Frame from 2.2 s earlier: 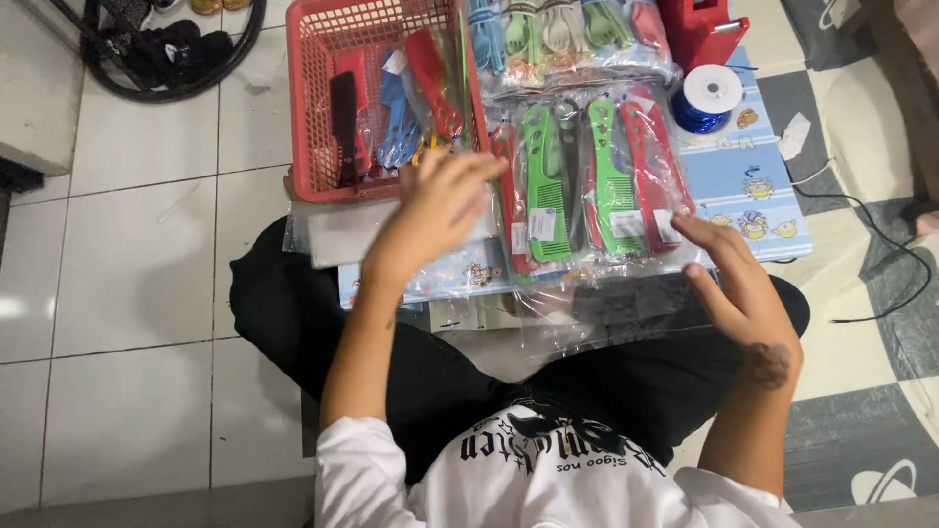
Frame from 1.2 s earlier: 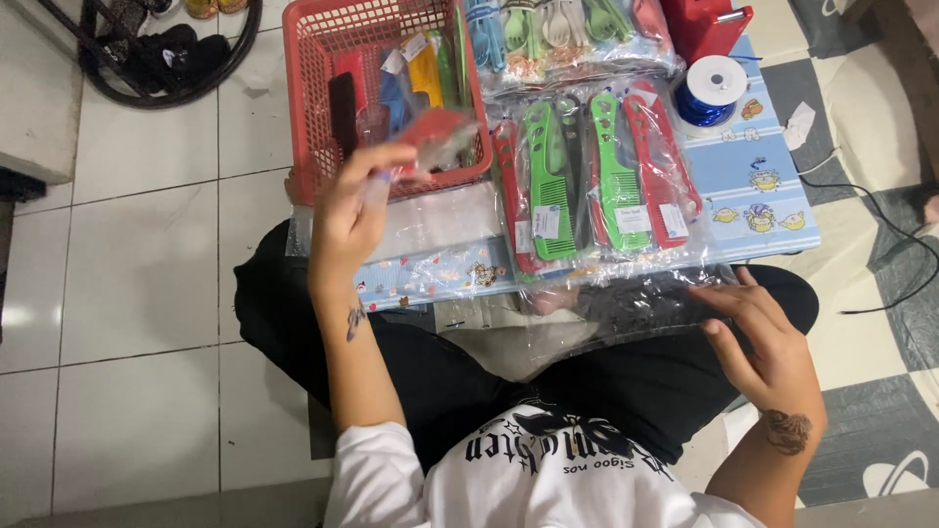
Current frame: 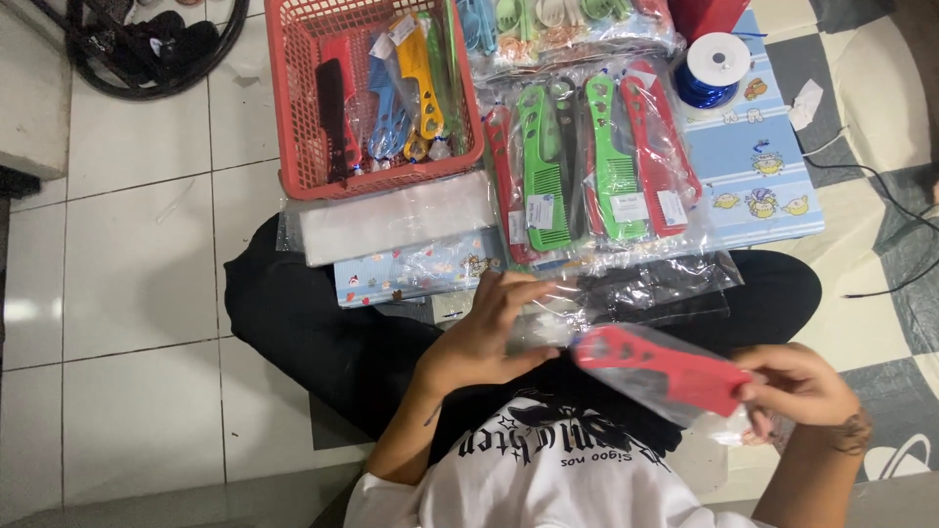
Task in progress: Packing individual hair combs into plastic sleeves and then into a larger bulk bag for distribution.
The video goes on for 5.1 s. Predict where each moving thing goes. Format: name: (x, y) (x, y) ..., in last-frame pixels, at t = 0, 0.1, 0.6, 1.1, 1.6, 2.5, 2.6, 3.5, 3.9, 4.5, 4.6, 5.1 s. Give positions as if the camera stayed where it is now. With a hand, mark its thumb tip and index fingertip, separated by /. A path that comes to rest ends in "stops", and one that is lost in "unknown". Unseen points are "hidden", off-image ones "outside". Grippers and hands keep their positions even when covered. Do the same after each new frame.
red comb in plastic sleeve: (660, 371) (699, 393) (672, 372) (617, 320) (609, 325) (550, 288) (548, 286) (524, 222) (515, 208) (514, 200) stops
left hand: (555, 359)/(552, 293) (574, 340)/(588, 296) (546, 304)/(568, 284) (561, 312)/(580, 292) (562, 313)/(578, 292) (568, 317)/(585, 303) (567, 317)/(586, 303) (569, 325)/(585, 307) (570, 329)/(588, 310) (571, 332)/(585, 313) stops
right hand: (744, 396)/(725, 381) (783, 399)/(764, 391) (767, 382)/(747, 372) (699, 361)/(677, 342) (688, 377)/(673, 370) (569, 382)/(563, 331) (570, 388)/(564, 335) (568, 299)/(562, 279) (571, 338)/(565, 324) (561, 333)/(545, 270) (566, 347)/(562, 321) (566, 336)/(552, 276)

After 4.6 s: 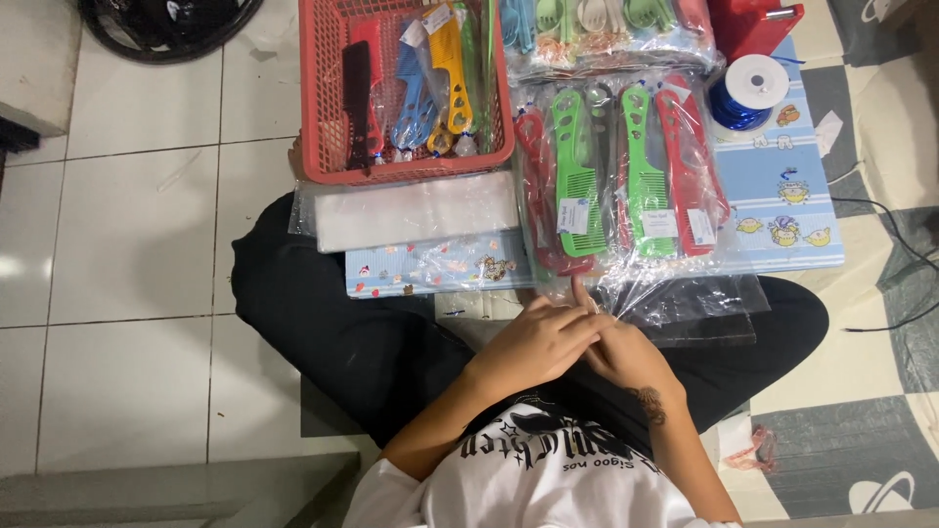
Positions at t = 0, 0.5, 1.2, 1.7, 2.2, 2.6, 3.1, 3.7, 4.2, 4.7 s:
red comb in plastic sleeve: (547, 198) (550, 194) (551, 198) (561, 214) (681, 326) (591, 308) (552, 221) (540, 194) stops
left hand: (597, 337)/(611, 322) (598, 335)/(614, 324) (605, 336)/(628, 318) (599, 330)/(623, 310) (590, 327)/(618, 303) (595, 333)/(629, 312) (606, 343)/(635, 326) (598, 341)/(629, 321) (513, 264)/(538, 221) (461, 130)/(476, 139)
right hand: (583, 350)/(581, 324) (585, 340)/(577, 278) (571, 303)/(575, 265) (612, 323)/(612, 305) (784, 384)/(810, 380) (659, 387)/(643, 362) (609, 304)/(596, 289) (581, 341)/(570, 312) (625, 345)/(616, 299) (710, 360)/(710, 349)

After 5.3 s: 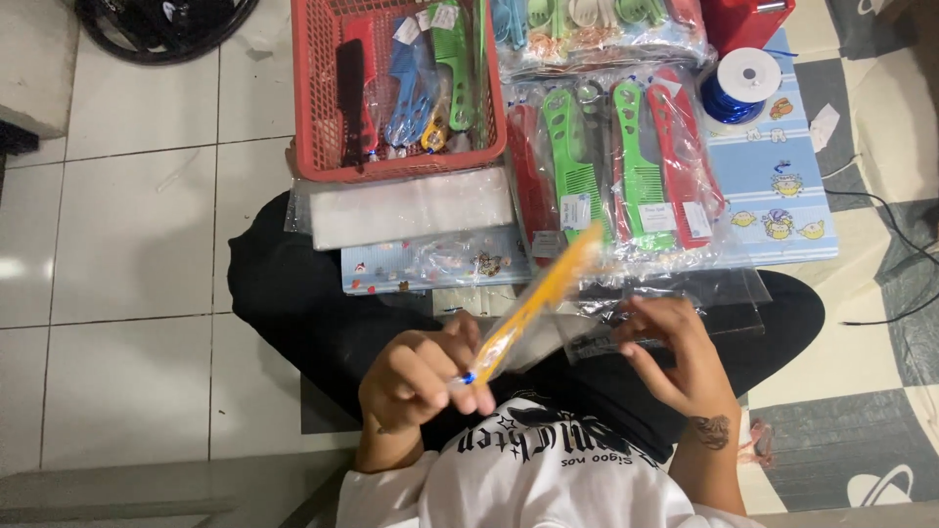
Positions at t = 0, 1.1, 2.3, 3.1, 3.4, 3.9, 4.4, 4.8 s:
yellow comb in plastic sleeve: (531, 305) (652, 433) (688, 346) (622, 243) (612, 192) (618, 178) (616, 155) (616, 155)
left hand: (442, 406)/(432, 405) (514, 521)/(537, 526) (616, 321)/(635, 309) (623, 317)/(651, 325) (626, 307)/(669, 308) (631, 312)/(659, 322) (642, 319)/(658, 330) (631, 308)/(648, 270)
right hand: (625, 347)/(633, 301) (745, 397)/(725, 317) (773, 414)/(754, 406) (661, 342)/(636, 323) (632, 293)/(641, 281) (628, 318)/(642, 274) (622, 311)/(643, 234) (697, 326)/(724, 302)

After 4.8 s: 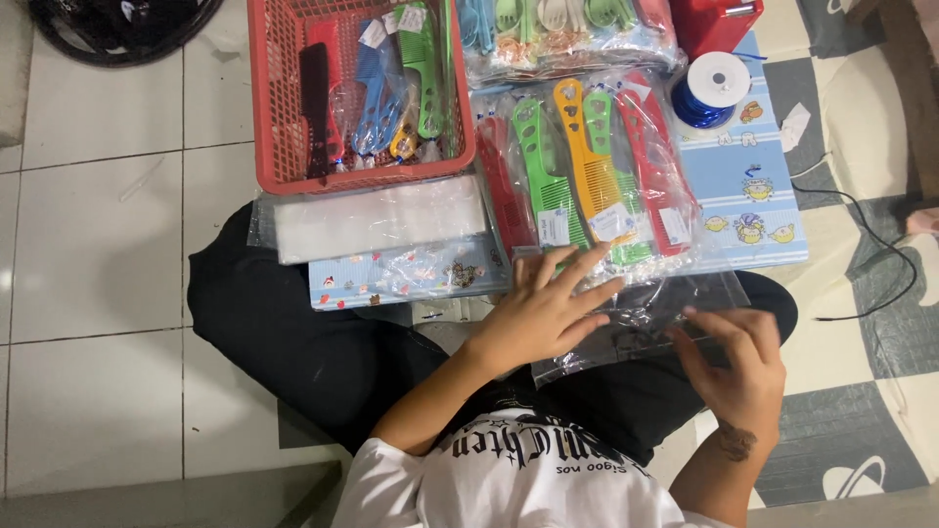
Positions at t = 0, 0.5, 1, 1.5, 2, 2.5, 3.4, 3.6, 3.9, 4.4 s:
red comb in plastic sleeve: (332, 88) (332, 88) (332, 88) (332, 88) (322, 80) (323, 51) (664, 426) (743, 456) (757, 413) (737, 319)
black comb: (315, 106) (315, 106) (315, 106) (311, 84) (285, 74) (291, 84) (300, 102) stops
left hand: (606, 317)/(622, 279) (554, 357)/(570, 326) (337, 111)/(337, 84) (315, 156)/(338, 112) (333, 134)/(324, 119) (317, 93)/(298, 81) (573, 407)/(596, 419) (633, 354)/(672, 303) (622, 282)/(720, 296) (709, 285)/(723, 280)
right hand: (672, 334)/(697, 310) (745, 315)/(755, 305) (748, 332)/(763, 303) (737, 331)/(749, 300) (745, 332)/(754, 302) (750, 332)/(763, 303) (715, 439)/(696, 403) (828, 464)/(830, 407) (841, 421)/(841, 402) (810, 369)/(806, 359)

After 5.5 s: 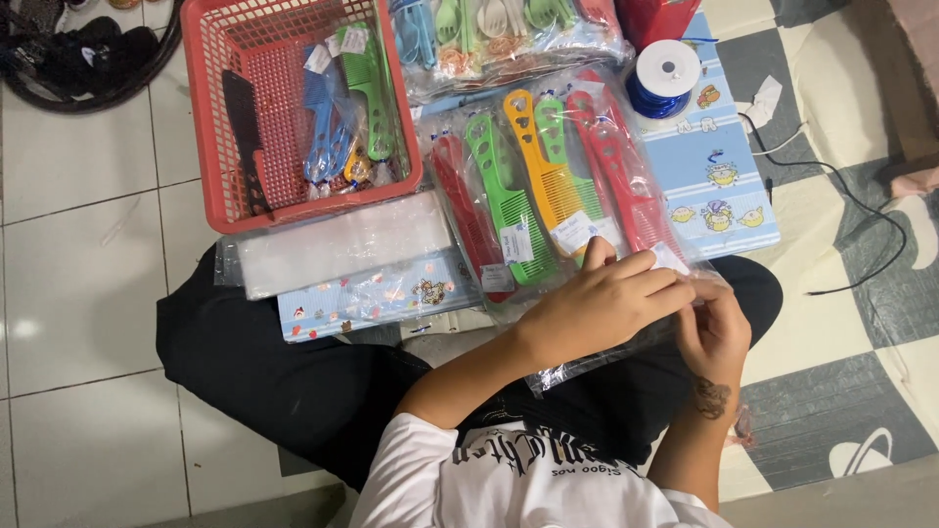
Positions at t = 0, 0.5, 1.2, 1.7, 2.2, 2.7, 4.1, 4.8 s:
yellow comb in plastic sleeve: (543, 169) (543, 169) (543, 169) (543, 169) (543, 169) (543, 169) (555, 207) (497, 53)
red comb in plastic sleeve: (624, 183) (619, 173) (615, 159) stops
large clear bag of combs: (560, 202) (561, 204) (564, 204) (561, 205) (569, 203) (569, 202) (621, 191) (570, 92)
left hand: (663, 283)/(678, 292) (658, 281)/(675, 293) (662, 290)/(671, 301) (599, 306)/(640, 295) (545, 384)/(555, 340) (516, 379)/(526, 377) (471, 232)/(500, 217) (389, 26)/(423, 14)
right hand: (676, 299)/(680, 287) (637, 300)/(657, 289) (620, 306)/(649, 254) (639, 308)/(656, 253) (748, 290)/(757, 281) (754, 290)/(760, 277) (794, 169)/(791, 163) (797, 15)/(801, 6)

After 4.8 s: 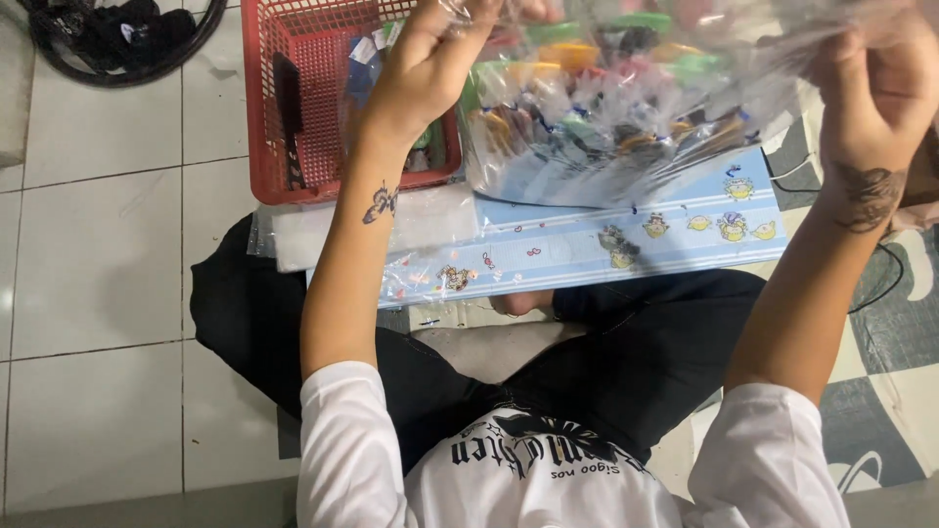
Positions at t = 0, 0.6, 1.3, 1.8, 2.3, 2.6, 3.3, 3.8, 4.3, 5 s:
yellow comb in plastic sleeve: (565, 56) (580, 57) (562, 82) (586, 89) (595, 84) (590, 110) (581, 167) stops
large clear bag of combs: (624, 100) (621, 104) (613, 112) (632, 119) (636, 120) (639, 152) (581, 207) (581, 210) (582, 207) (572, 211)
left hand: (497, 12)/(527, 5) (470, 24)/outside (423, 36)/(424, 31) (490, 193)/(463, 2) (534, 164)/(538, 69) (549, 171)/(571, 94) (474, 280)/(541, 255) (532, 366)/(537, 308) (521, 342)/(546, 297) (476, 305)/(496, 277)
right hand: (847, 46)/(851, 38) (791, 93)/(812, 12) (906, 53)/(873, 28) (929, 77)/(908, 35) (682, 202)/(744, 108) (669, 167)/(707, 109) (682, 245)/(681, 207) (665, 304)/(698, 260) (744, 325)/(742, 301) (688, 284)/(670, 264)

